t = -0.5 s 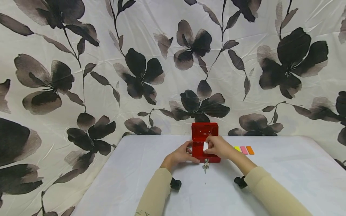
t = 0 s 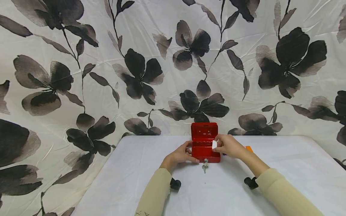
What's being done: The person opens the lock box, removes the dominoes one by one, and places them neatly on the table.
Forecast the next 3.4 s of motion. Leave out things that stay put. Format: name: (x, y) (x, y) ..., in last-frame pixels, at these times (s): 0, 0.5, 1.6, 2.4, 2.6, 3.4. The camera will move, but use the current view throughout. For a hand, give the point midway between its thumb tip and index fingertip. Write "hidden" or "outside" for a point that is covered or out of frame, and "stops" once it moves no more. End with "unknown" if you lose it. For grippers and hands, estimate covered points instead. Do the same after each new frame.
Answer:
white domino: (215, 145) (228, 143) (257, 147) (256, 149) stops
right hand: (208, 145) (221, 144) (250, 148) stops

